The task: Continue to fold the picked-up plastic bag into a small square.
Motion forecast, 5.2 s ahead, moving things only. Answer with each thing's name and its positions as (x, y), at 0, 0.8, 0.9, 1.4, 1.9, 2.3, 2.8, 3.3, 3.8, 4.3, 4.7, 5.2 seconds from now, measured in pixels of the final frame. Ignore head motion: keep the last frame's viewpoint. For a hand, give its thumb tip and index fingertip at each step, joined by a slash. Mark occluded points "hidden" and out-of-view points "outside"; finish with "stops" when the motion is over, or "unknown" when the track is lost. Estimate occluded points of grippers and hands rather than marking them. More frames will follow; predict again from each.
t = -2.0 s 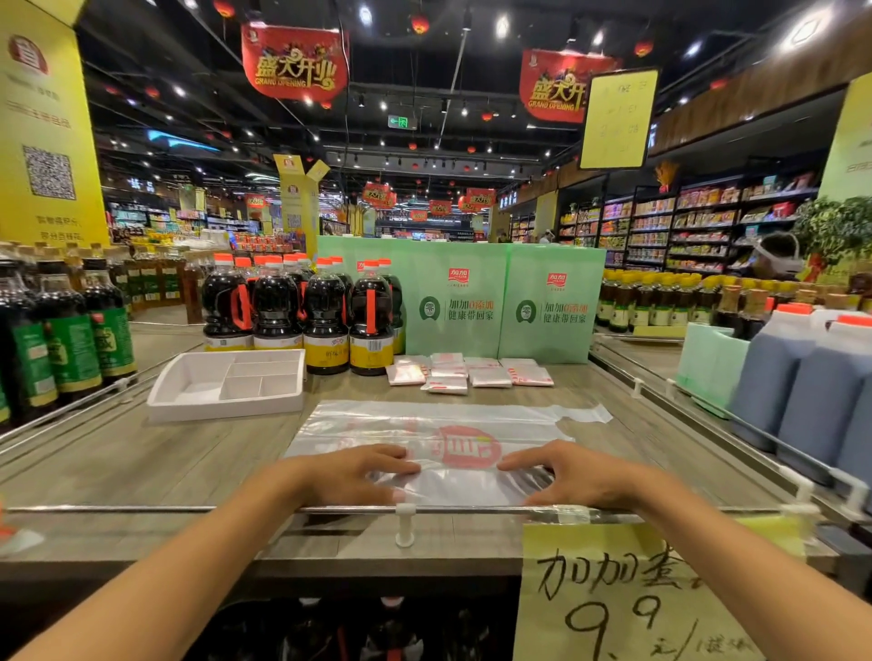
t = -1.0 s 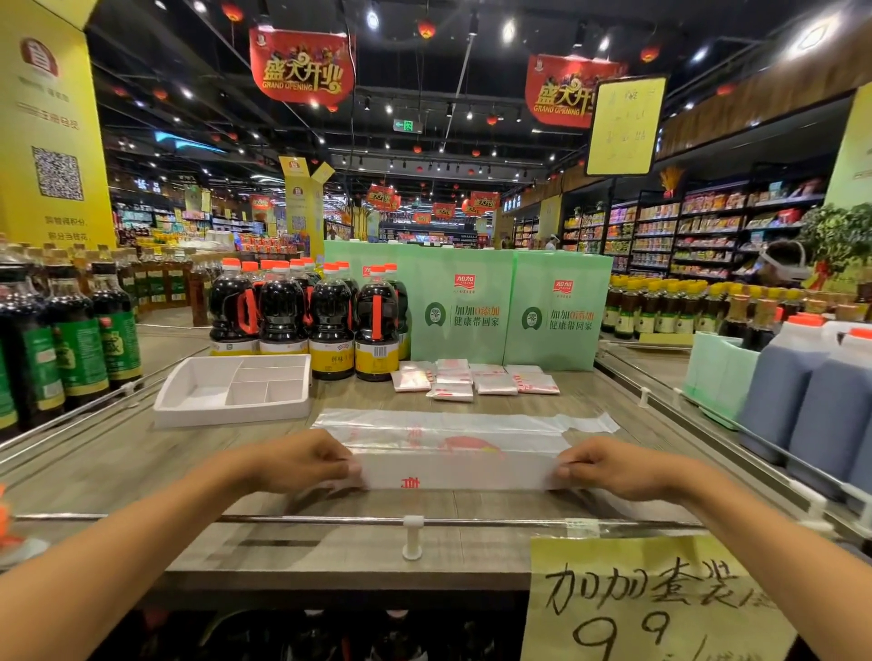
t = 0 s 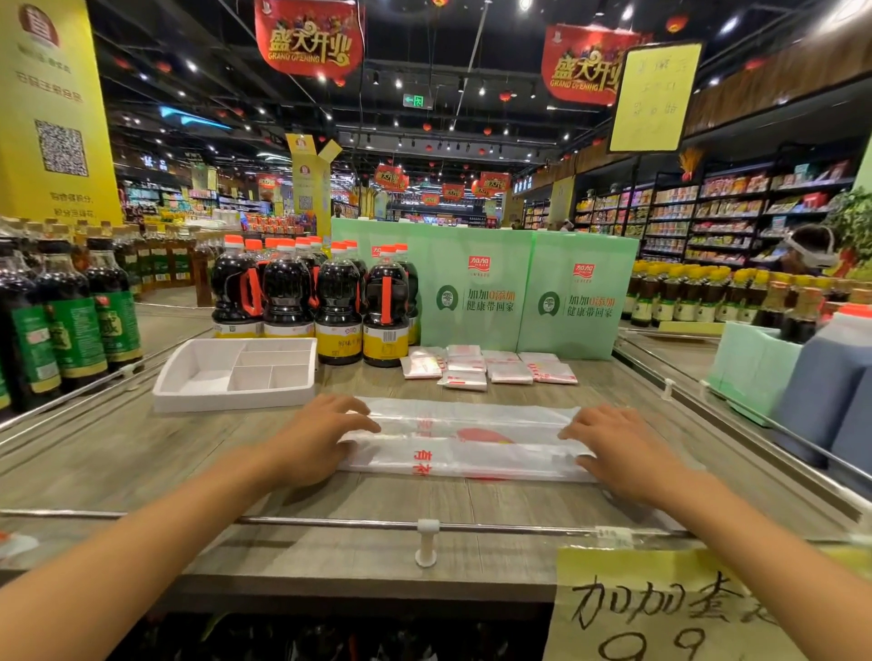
white plastic bag with red print: (463, 440) (471, 440) (471, 440) (473, 441) (476, 439) (480, 453) (475, 455) (476, 457) (481, 458) stops
left hand: (361, 445)/(385, 427) (384, 464)/(396, 436) (373, 464)/(383, 435) (379, 474)/(384, 442) (363, 435)/(375, 431) (359, 428)/(373, 395) (371, 438)/(385, 415) (429, 470)/(438, 441) (396, 467)/(402, 437) (391, 467)/(390, 447) (388, 446)/(374, 455) (375, 419)/(387, 411)
right hand: (568, 452)/(552, 429) (530, 480)/(521, 447) (543, 483)/(533, 450) (575, 479)/(546, 445) (591, 438)/(596, 456) (577, 444)/(577, 426) (572, 439)/(568, 416) (502, 478)/(498, 444) (552, 476)/(544, 445) (554, 485)/(549, 441) (572, 460)/(552, 440) (588, 442)/(581, 415)

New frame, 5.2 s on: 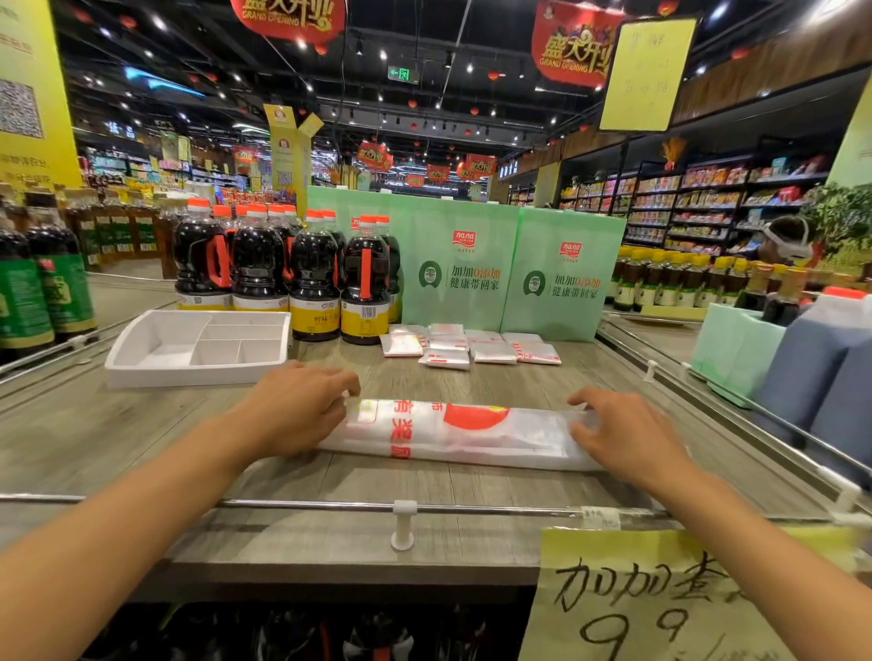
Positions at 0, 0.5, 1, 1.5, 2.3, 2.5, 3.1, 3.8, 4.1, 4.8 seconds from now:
left hand: (351, 396)/(364, 387) (370, 427)/(379, 413) (375, 442)/(391, 414) (358, 447)/(373, 417) (352, 447)/(366, 414) (349, 446)/(363, 414) (429, 417)/(431, 379) (478, 445)/(497, 424) (494, 449)/(495, 425) (484, 455)/(486, 424)
right hand: (572, 422)/(566, 394) (548, 430)/(533, 412) (471, 453)/(466, 420) (541, 458)/(533, 426) (618, 462)/(590, 433) (627, 461)/(602, 433) (627, 455)/(612, 412) (662, 461)/(635, 446) (696, 470)/(650, 457) (682, 466)/(673, 477)

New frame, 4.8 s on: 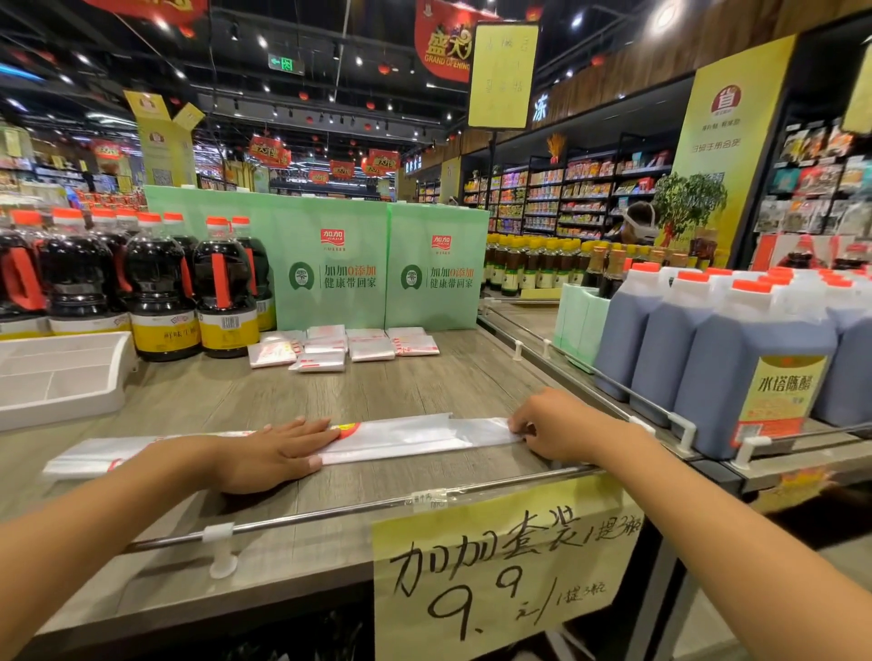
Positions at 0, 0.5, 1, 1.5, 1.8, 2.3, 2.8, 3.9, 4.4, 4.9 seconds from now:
white plastic bag with red print: (334, 440) (314, 443) (309, 443) (306, 442) (305, 443) (309, 443) (309, 445) (311, 393) (296, 204) (298, 422)
left hand: (323, 458)/(345, 424) (305, 458)/(320, 429) (300, 456)/(320, 429) (298, 455)/(320, 428) (298, 454)/(321, 427) (296, 457)/(318, 427) (295, 455)/(308, 426) (224, 394)/(297, 373) (216, 215)/(269, 178) (260, 407)/(312, 387)
right hand: (529, 434)/(523, 445) (519, 401)/(519, 413) (431, 408)/(419, 411) (407, 430)/(401, 416) (406, 431)/(406, 421) (421, 451)/(400, 430) (416, 457)/(395, 430) (435, 390)/(400, 384) (392, 267)/(383, 220) (323, 476)/(293, 465)

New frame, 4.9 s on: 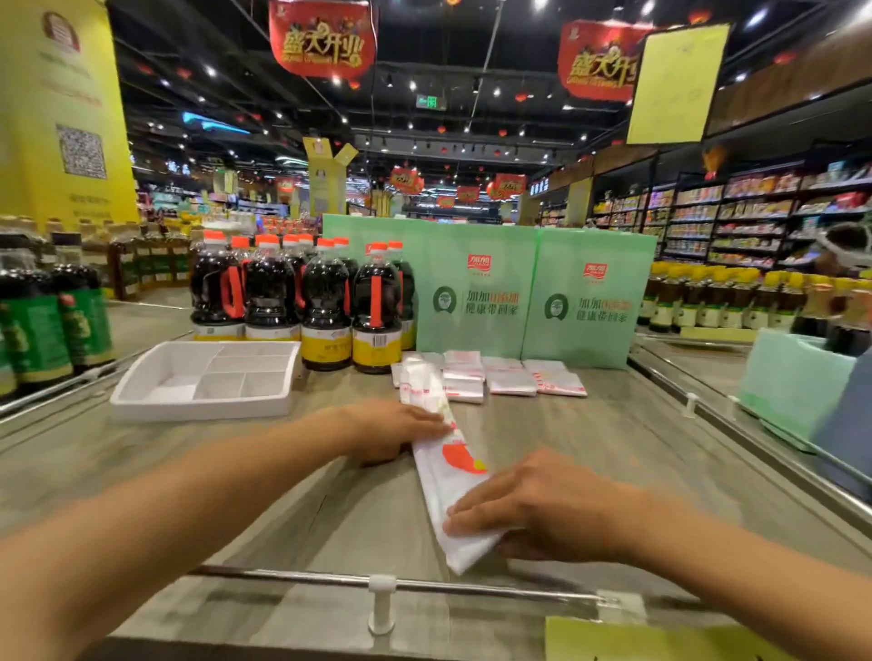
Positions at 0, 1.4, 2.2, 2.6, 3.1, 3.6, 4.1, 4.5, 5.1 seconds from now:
left hand: (405, 432)/(455, 419) (418, 524)/(431, 466) (417, 558)/(442, 496) (418, 557)/(441, 495) (433, 555)/(442, 505) (435, 497)/(387, 524) (438, 507)/(420, 485) (430, 511)/(440, 472) (434, 533)/(437, 476)
right hand: (478, 533)/(446, 513) (532, 560)/(499, 491) (520, 569)/(484, 511) (512, 545)/(484, 504) (490, 508)/(497, 536) (485, 492)/(498, 513) (481, 501)/(490, 488) (483, 508)/(475, 471) (482, 537)/(467, 476)

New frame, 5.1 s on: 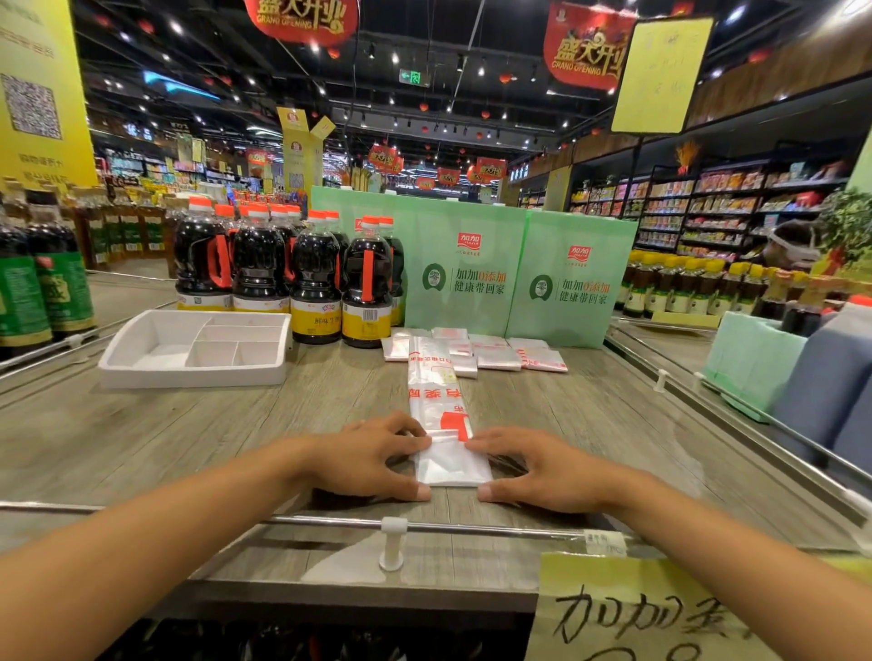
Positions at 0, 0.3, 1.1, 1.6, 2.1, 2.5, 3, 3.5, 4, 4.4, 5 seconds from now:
white plastic bag with red print: (441, 417) (438, 417) (447, 420) (437, 418) (427, 426) (424, 422) (432, 426) (440, 415) (445, 424) stops
left hand: (434, 487)/(433, 439) (434, 475)/(435, 431) (435, 418)/(430, 442) (426, 430)/(427, 426) (422, 454)/(425, 406) (416, 464)/(418, 426) (418, 485)/(423, 430) (429, 419)/(386, 451) (414, 428)/(426, 396) (417, 441)/(429, 414) (418, 452)/(427, 423)
right hand: (478, 490)/(462, 438) (477, 484)/(459, 427) (484, 435)/(478, 447) (474, 446)/(462, 394) (459, 468)/(453, 422) (460, 471)/(445, 428) (465, 487)/(449, 436) (469, 440)/(458, 429) (470, 425)/(461, 442) (466, 445)/(462, 402) (464, 459)/(466, 423)

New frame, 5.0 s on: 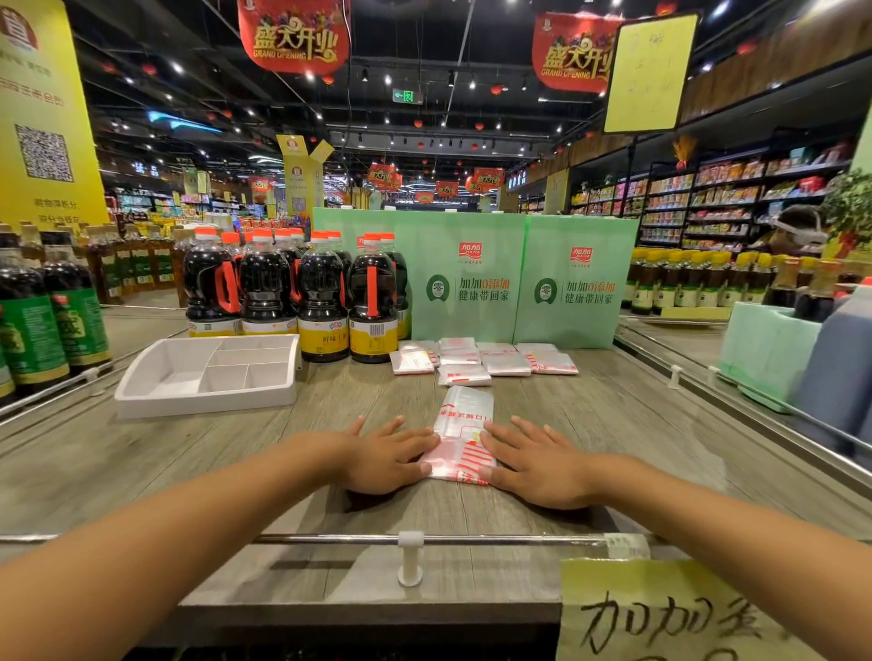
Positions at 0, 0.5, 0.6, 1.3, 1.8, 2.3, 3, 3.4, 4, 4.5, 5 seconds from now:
white plastic bag with red print: (462, 438) (462, 442) (461, 443) (464, 438) (462, 448) (460, 449) (461, 451) (470, 438) (463, 445) (460, 456) (460, 458)
left hand: (432, 463)/(441, 433) (446, 473)/(443, 439) (446, 481)/(442, 441) (435, 428)/(448, 402) (439, 445)/(444, 434) (442, 457)/(444, 426) (440, 474)/(443, 439) (445, 426)/(452, 428) (445, 445)/(446, 404) (444, 463)/(440, 423) (443, 469)/(441, 428)
right hand: (479, 467)/(480, 431) (481, 488)/(477, 449) (480, 486)/(475, 452) (491, 431)/(476, 404) (486, 453)/(477, 426) (480, 467)/(479, 427) (485, 479)/(473, 443) (482, 444)/(469, 418) (483, 447)/(473, 407) (483, 458)/(471, 424) (483, 458)/(474, 427)

